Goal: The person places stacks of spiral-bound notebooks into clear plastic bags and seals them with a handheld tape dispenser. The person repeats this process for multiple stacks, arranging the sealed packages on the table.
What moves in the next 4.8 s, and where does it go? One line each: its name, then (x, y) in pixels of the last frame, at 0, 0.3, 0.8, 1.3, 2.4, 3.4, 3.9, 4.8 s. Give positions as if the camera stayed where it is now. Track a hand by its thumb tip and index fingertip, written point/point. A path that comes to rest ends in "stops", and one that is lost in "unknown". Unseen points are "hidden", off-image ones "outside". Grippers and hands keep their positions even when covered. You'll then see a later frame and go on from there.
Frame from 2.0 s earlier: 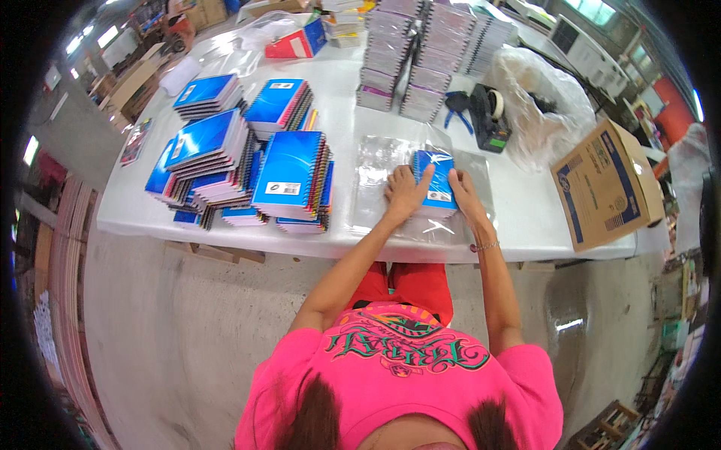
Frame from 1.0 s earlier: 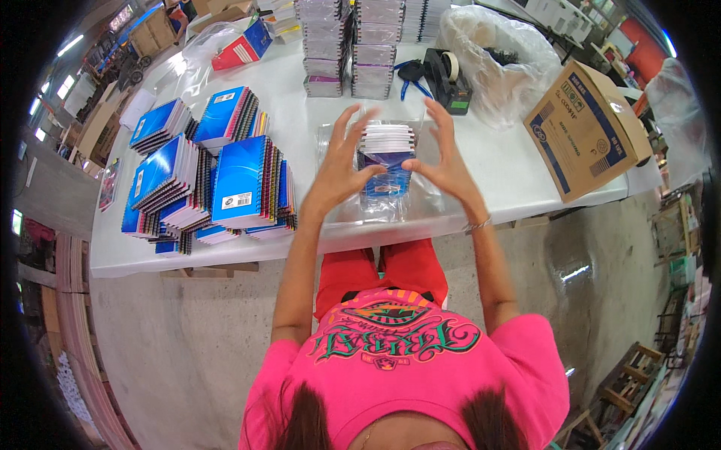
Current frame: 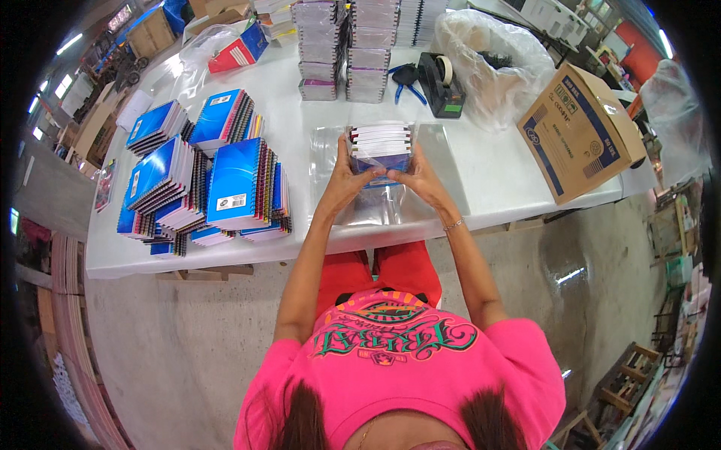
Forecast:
left hand: (387, 171)/(354, 131) (377, 175)/(367, 117) (368, 131)/(351, 114) (389, 165)/(358, 134) (374, 137)/(361, 113) (381, 158)/(384, 147) (382, 163)/(389, 155) (382, 164)/(382, 160)
right hand: (386, 177)/(395, 135) (388, 183)/(401, 136) (428, 129)/(438, 110) (391, 170)/(413, 133) (393, 135)/(387, 118) (395, 152)/(389, 144) (463, 85)/(462, 89) (469, 121)/(470, 127)

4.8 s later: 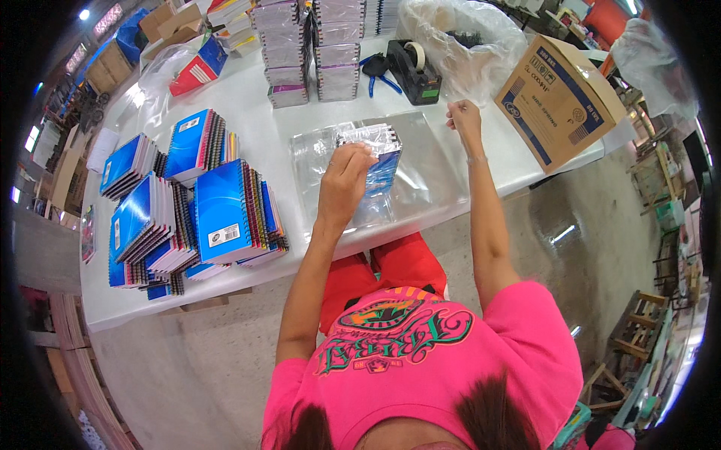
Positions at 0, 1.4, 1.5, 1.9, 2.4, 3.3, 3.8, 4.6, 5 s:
plastic-wrapped stack of spiral notebooks: (375, 157) (374, 156) (378, 155) (380, 148) (367, 167) (368, 175) stops
left hand: (369, 164)/(369, 160) (367, 176)/(375, 138) (374, 171)/(376, 132) (381, 148)/(349, 93) (377, 187)/(337, 144) (339, 120)/(338, 107) (341, 178)/(302, 152) (357, 164)/(355, 155) (347, 144)/(332, 128)
right hand: (446, 103)/(447, 109) (375, 164)/(389, 173) (377, 177)/(393, 185) (373, 193)/(360, 187) (373, 193)/(374, 135) (366, 122)/(357, 109) (405, 178)/(408, 129) (374, 162)/(373, 154) (369, 145)/(359, 129)

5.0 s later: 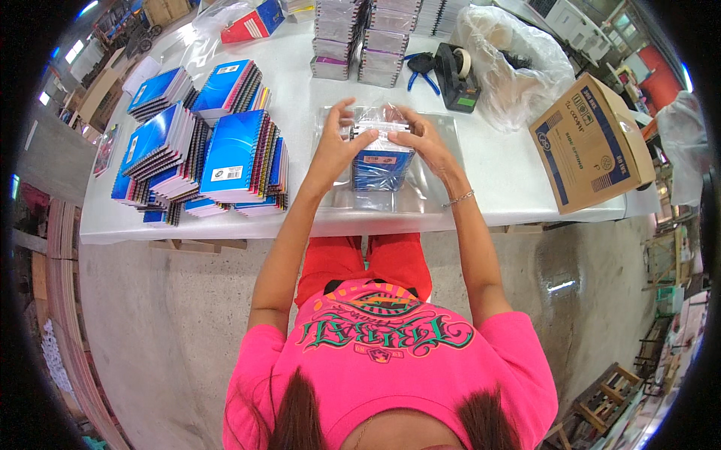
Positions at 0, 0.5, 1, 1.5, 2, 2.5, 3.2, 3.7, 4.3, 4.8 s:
left hand: (371, 125)/(362, 106) (373, 130)/(376, 124) (373, 137)/(376, 129) (375, 162)/(380, 149) (378, 160)/(381, 147) (386, 160)/(382, 151) (382, 162)/(382, 158) (381, 163)/(386, 142) (381, 173)/(387, 126) (381, 189)/(336, 131)
right hand: (392, 131)/(387, 114) (392, 135)/(384, 124) (388, 160)/(384, 135) (401, 148)/(401, 134) (469, 77)/(472, 83) (484, 106)/(483, 112) (396, 146)/(400, 160) (393, 150)/(401, 165) (391, 176)/(420, 176) (384, 173)/(374, 121)

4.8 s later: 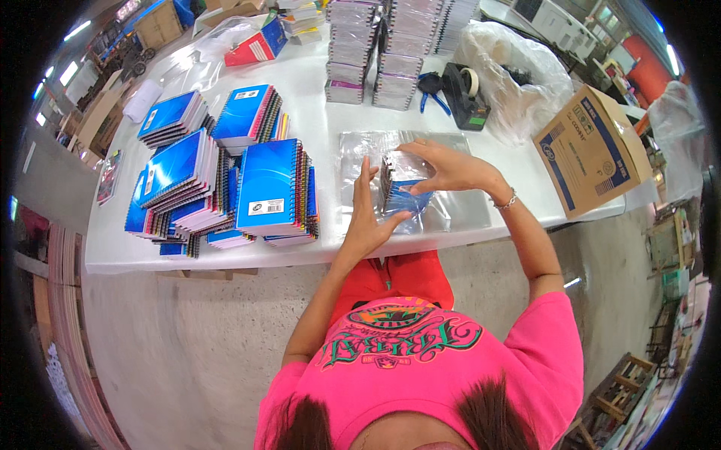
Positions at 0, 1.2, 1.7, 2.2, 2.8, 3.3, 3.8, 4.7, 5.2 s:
plastic-wrapped stack of spiral notebooks: (406, 183) (402, 187) (402, 187) (402, 187) (402, 187) (401, 184) (378, 127) (285, 74) (295, 85)

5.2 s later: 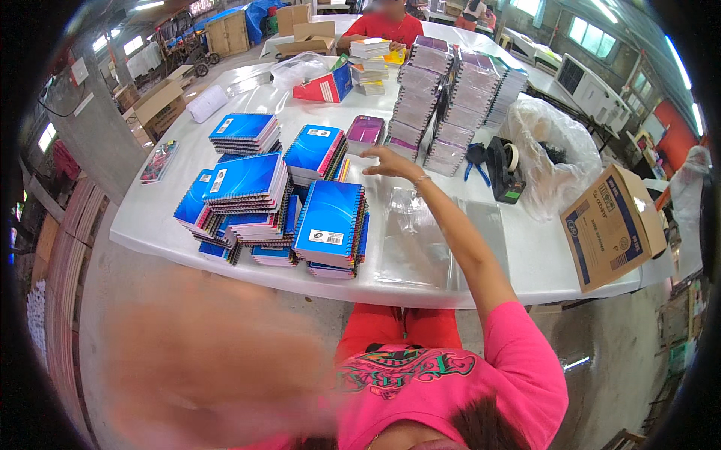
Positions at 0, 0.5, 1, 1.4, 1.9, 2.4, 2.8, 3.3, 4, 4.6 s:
stack of blue spiral notebooks: (244, 129) (244, 129) (244, 129) (244, 129) (249, 129) (254, 128) (252, 125) (276, 74) (453, 228) (452, 231)
left hand: (107, 396)/(93, 355) (471, 439)/(569, 400) (424, 424)/(477, 424) (202, 152)/(201, 136) (227, 114)/(215, 134) (237, 119)/(233, 140) (242, 115)/(231, 131) (250, 55)/(253, 64) (459, 241)/(445, 199) (448, 252)/(430, 208)
right hand: (364, 174)/(360, 155) (402, 182)/(398, 171) (371, 147)/(367, 151) (339, 137)/(336, 136) (401, 154)/(390, 150) (464, 177)/(454, 172) (495, 196)/(487, 191) (491, 197)/(481, 188) (451, 249)/(465, 214) (453, 255)/(458, 222)

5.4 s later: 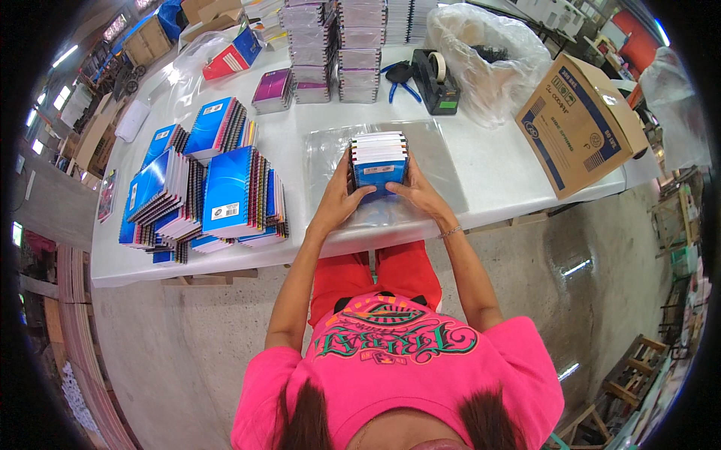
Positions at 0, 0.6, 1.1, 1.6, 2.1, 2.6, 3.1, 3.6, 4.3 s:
left hand: (375, 187)/(348, 146) (382, 158)/(372, 160) (380, 162)/(374, 161) (380, 166)/(365, 165) (340, 179)/(311, 168) (339, 177)/(326, 162) (330, 171)/(309, 158) (327, 174)/(323, 173) (335, 175)/(328, 168)
right hand: (385, 188)/(395, 146) (394, 158)/(391, 159) (391, 160)/(396, 164) (390, 163)/(401, 164) (427, 180)/(441, 164) (430, 176)/(433, 160) (448, 171)/(457, 162) (452, 173)/(458, 171) (443, 168)/(449, 167)

